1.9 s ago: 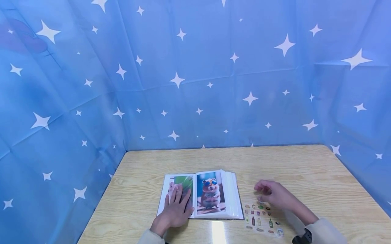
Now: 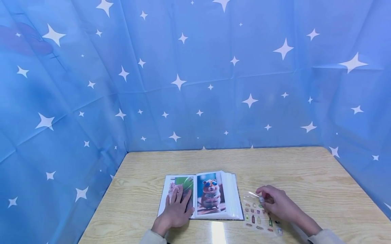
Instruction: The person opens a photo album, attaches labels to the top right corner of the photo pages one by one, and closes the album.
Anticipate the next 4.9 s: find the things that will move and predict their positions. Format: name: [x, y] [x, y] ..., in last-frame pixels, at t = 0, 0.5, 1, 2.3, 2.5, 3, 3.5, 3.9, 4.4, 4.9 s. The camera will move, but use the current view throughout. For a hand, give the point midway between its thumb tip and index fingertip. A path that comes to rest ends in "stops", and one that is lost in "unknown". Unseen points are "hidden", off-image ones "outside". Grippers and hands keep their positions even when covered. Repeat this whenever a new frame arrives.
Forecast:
clear sticker sheet: [262, 216] [261, 219] [259, 219] [258, 218] [259, 218] [257, 219] [252, 218] [252, 219] [252, 221] [252, 222]
left hand: [197, 199] [197, 199] [203, 195] [249, 204] [253, 203] stops

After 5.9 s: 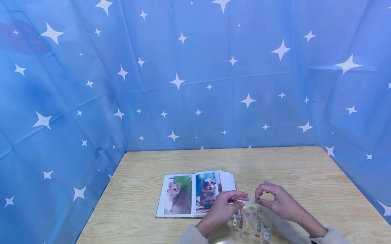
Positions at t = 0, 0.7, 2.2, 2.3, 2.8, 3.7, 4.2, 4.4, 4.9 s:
clear sticker sheet: [251, 220] [251, 222] [263, 211] [263, 210] [261, 205] [261, 206] [257, 206] stops
left hand: [251, 201] [254, 204] [258, 197] [258, 196] [257, 192] [255, 189] [250, 187] [248, 186] [235, 186]

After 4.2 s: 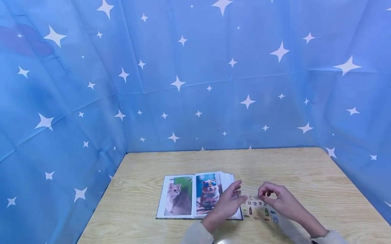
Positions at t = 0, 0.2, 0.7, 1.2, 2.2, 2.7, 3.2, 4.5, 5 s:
small label sticker: [255, 197] [255, 197] [253, 196] [252, 196] [249, 193] [241, 189] [231, 184] [219, 176] [217, 176]
left hand: [250, 188] [248, 187] [235, 187] [225, 187] [221, 193] [226, 198] [226, 198] unknown
right hand: [264, 198] [263, 198] [262, 197] [262, 196] [257, 194] [248, 189] [238, 184] [225, 175] [224, 174]

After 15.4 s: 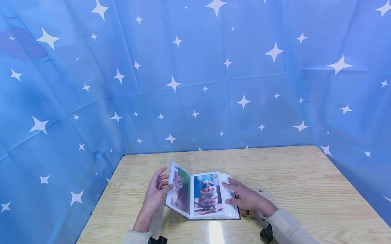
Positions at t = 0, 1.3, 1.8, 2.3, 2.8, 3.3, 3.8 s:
photo album: [200, 195] [211, 194] [213, 194] [214, 194] [214, 195] [214, 195] hidden
left hand: [174, 177] [200, 174] [213, 176] [222, 181] [225, 183] [227, 185] unknown

